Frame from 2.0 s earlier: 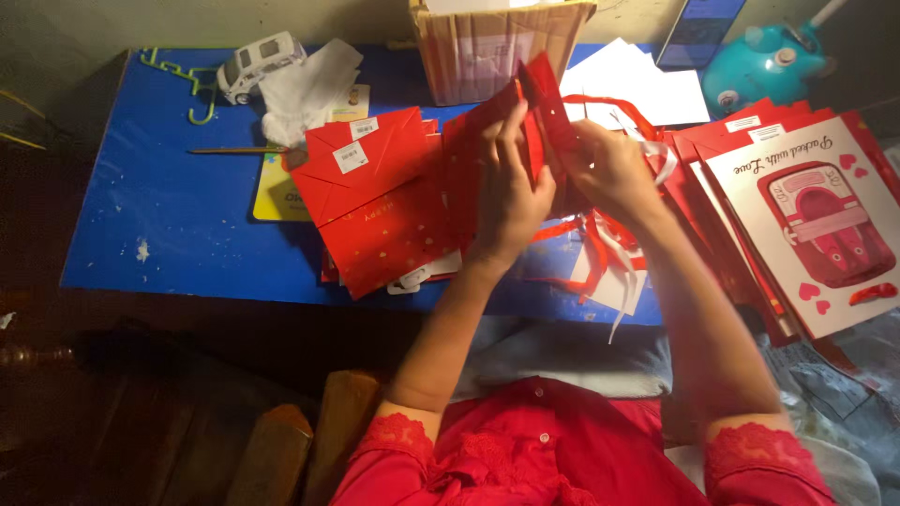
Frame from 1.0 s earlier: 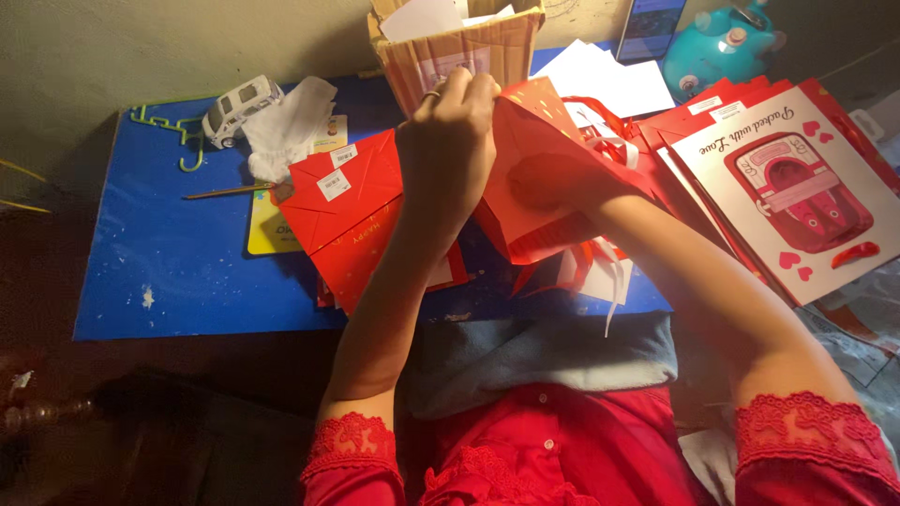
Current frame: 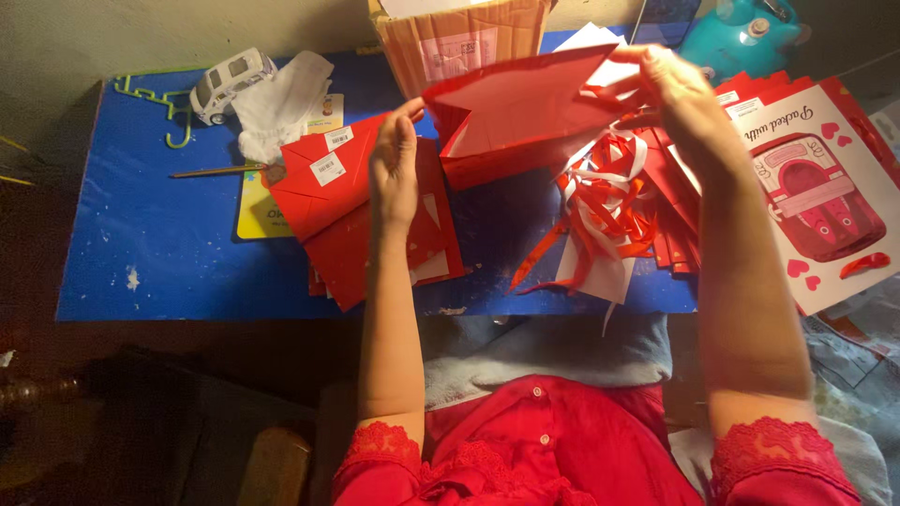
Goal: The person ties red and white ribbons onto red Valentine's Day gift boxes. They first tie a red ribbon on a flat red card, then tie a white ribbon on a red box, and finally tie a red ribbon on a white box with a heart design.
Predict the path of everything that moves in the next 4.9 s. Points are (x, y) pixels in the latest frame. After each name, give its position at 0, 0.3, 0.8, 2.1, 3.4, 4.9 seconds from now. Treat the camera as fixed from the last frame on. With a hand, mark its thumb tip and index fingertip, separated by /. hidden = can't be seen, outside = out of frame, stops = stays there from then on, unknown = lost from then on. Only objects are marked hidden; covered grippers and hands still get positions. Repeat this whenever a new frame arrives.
red gift bag with gold hearts: (523, 119) (503, 151) (464, 159) (269, 181) (258, 179) (258, 179)
bunch of white ribbons: (598, 190) (598, 190) (598, 190) (598, 190) (489, 117) (454, 201)
left hand: (405, 117)/(421, 97) (352, 116)/(396, 106) (387, 144)/(370, 102) (285, 181)/(226, 149) (429, 105)/(429, 93) (438, 83)/(441, 82)
right hand: (644, 46)/(610, 50) (585, 64)/(555, 78) (515, 96)/(538, 40) (328, 207)/(314, 167) (512, 160)/(515, 153) (484, 57)/(487, 52)

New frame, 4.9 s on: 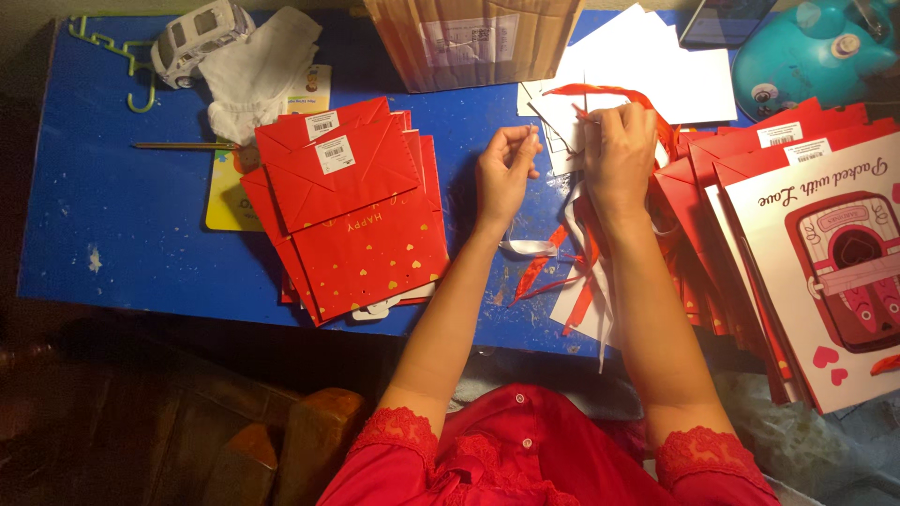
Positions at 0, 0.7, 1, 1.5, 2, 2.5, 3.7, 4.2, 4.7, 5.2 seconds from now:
bunch of white ribbons: (523, 242) (512, 241) (512, 243) (509, 249) (420, 212) (570, 263) (547, 227) (541, 200) (569, 223) (559, 180)
pair of red ribbons: (546, 253) (522, 277) (520, 276) (521, 284) (475, 144) (623, 212) (527, 223) stops
left hand: (534, 137)/(536, 133) (534, 137)/(543, 134) (537, 147)/(541, 136) (543, 155)/(551, 148) (406, 147)/(409, 140) (605, 114)/(628, 104) (574, 166)/(568, 135) (533, 131)/(521, 144) (580, 159)/(570, 155) (550, 139)/(529, 91)
right hand: (588, 122)/(593, 119) (543, 147)/(547, 140) (546, 139)/(534, 145) (563, 149)/(537, 179) (550, 165)/(553, 146) (544, 147)/(539, 109) (601, 134)/(601, 127) (580, 128)/(586, 109) (611, 114)/(607, 112) (595, 120)/(611, 90)

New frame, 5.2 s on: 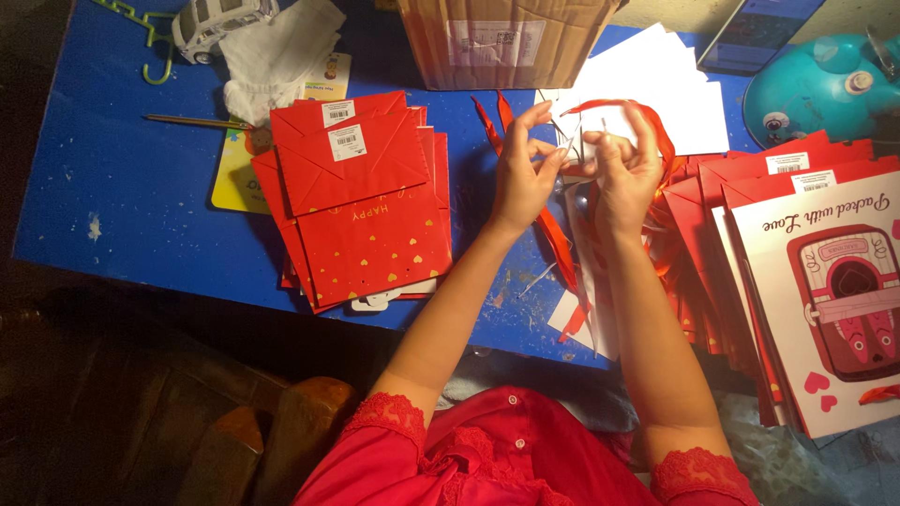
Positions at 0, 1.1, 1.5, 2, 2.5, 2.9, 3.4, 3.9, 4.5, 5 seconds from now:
bunch of white ribbons: (570, 190) (559, 211) (544, 182) (546, 190) (517, 174) (520, 202) (494, 251) (489, 260) (480, 292) (482, 282)
left hand: (564, 151)/(549, 107) (569, 159)/(573, 153) (545, 140)/(551, 136) (560, 149)/(570, 145) (487, 128)/(502, 125) (434, 120)/(431, 107) (502, 133)/(518, 142) (515, 142)/(525, 161) (537, 185)/(553, 195) (510, 175)/(529, 199)
right hand: (606, 139)/(623, 112) (580, 140)/(576, 128) (587, 139)/(583, 130) (568, 154)/(565, 139) (503, 205)/(497, 170) (624, 242)/(582, 251) (615, 144)/(599, 158) (569, 219)/(576, 218) (542, 195)/(549, 198) (551, 266)/(557, 263)

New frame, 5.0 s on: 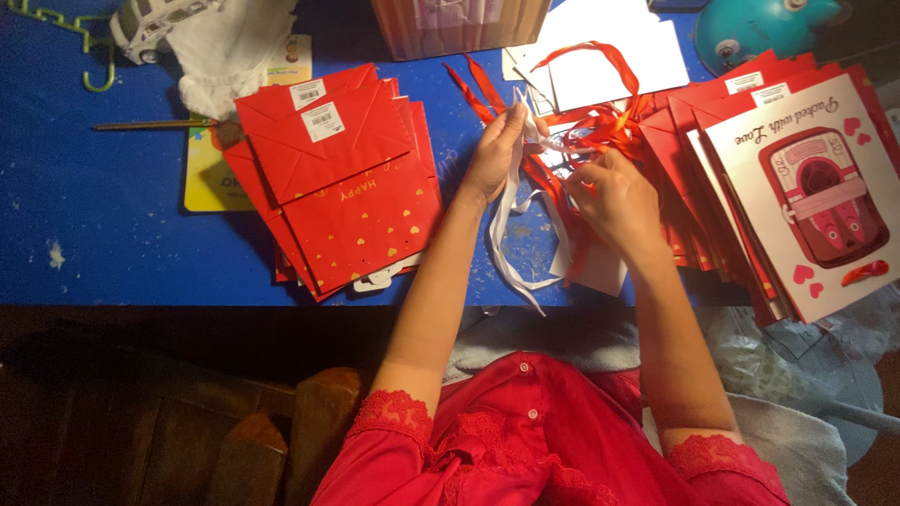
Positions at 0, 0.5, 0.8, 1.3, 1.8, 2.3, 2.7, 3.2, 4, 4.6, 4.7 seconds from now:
bunch of white ribbons: (503, 218) (515, 212) (520, 223) (527, 223) (537, 161) (542, 192) (496, 233) (495, 233) (496, 227) (491, 217) (491, 214)
tangled pile of red ribbons: (591, 162) (591, 162) (591, 162) (591, 162) (591, 162) (591, 162) (591, 162) (591, 162) (575, 165) (542, 175) (542, 175)
left hand: (516, 108)/(536, 129) (528, 114)/(544, 121) (560, 130)/(578, 133) (548, 111)/(568, 129) (451, 89)/(456, 94) (454, 96)/(464, 101) (455, 98)/(470, 107) (481, 104)/(496, 115) (479, 100)/(496, 112) (448, 91)/(469, 102) (437, 90)/(458, 100)
right hand: (570, 185)/(574, 181) (601, 166)/(604, 169) (598, 138)/(600, 145) (560, 156)/(587, 118) (572, 194)/(558, 182) (623, 249)/(607, 237) (551, 326)/(528, 297) (589, 216)/(606, 178) (537, 210)/(552, 166) (570, 85)/(592, 44) (553, 86)/(568, 81)

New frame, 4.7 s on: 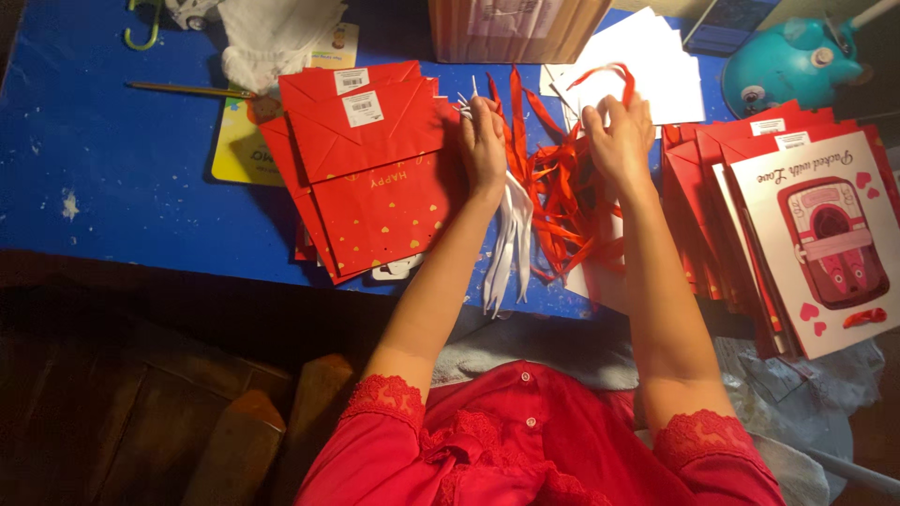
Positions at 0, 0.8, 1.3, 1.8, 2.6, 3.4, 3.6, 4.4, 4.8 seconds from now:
tangled pile of red ribbons: (562, 194) (578, 195) (554, 216) (558, 216) (561, 215) (564, 222) (565, 226) (565, 226) (564, 213)
small bunch of red ribbons: (616, 77) (519, 116) (548, 114) (566, 117) (573, 119) (560, 144) (559, 144) (574, 148) (597, 127)
left hand: (478, 99)/(496, 112) (466, 92)/(486, 104) (522, 102)/(520, 132) (549, 128)/(564, 115) (543, 116)/(557, 121) (543, 119)/(553, 135) (542, 121)/(557, 131) (564, 129)/(575, 141) (568, 133)/(580, 131)
right hand: (586, 110)/(598, 108) (503, 129)/(516, 122) (542, 110)/(553, 108) (566, 109)/(568, 108) (563, 125)/(563, 116) (562, 155)/(564, 154) (561, 167)/(569, 172) (584, 142)/(569, 157) (604, 124)/(590, 125)

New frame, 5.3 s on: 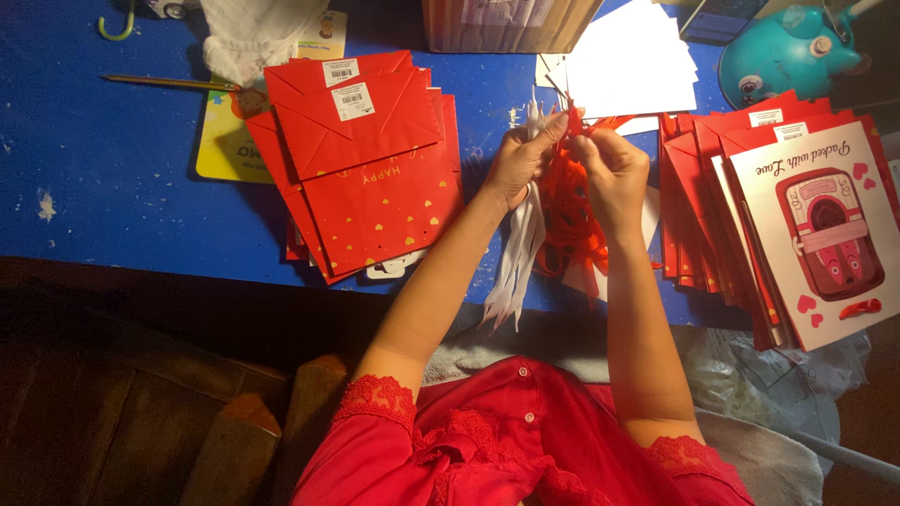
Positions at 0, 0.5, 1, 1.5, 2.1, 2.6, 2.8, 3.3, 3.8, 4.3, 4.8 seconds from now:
bunch of white ribbons: (522, 232) (519, 232) (519, 233) (508, 227) (507, 223) (507, 224) (508, 226) (502, 224) (504, 233) stops
small bunch of red ribbons: (577, 138) (579, 142) (584, 146) (714, 165) (676, 220) (635, 222) (637, 227) (578, 178) (632, 180) (751, 169) (639, 210)
left hand: (561, 120)/(576, 118) (563, 122)/(571, 120) (574, 138)/(586, 128) (506, 92)/(542, 102) (514, 96)/(542, 108) (517, 97)/(543, 110) (515, 96)/(542, 111) (512, 96)/(534, 110) (541, 128)/(546, 123) (543, 120)/(547, 124) (533, 110)/(536, 112)
right hand: (580, 137)/(575, 139) (586, 135)/(584, 129) (584, 140)/(562, 151) (889, 132)/(835, 145) (564, 130)/(568, 129) (537, 158)/(561, 136) (539, 161)/(551, 153) (549, 178)/(542, 175) (698, 141)/(688, 152) (802, 127)/(787, 123) (543, 170)/(563, 161)

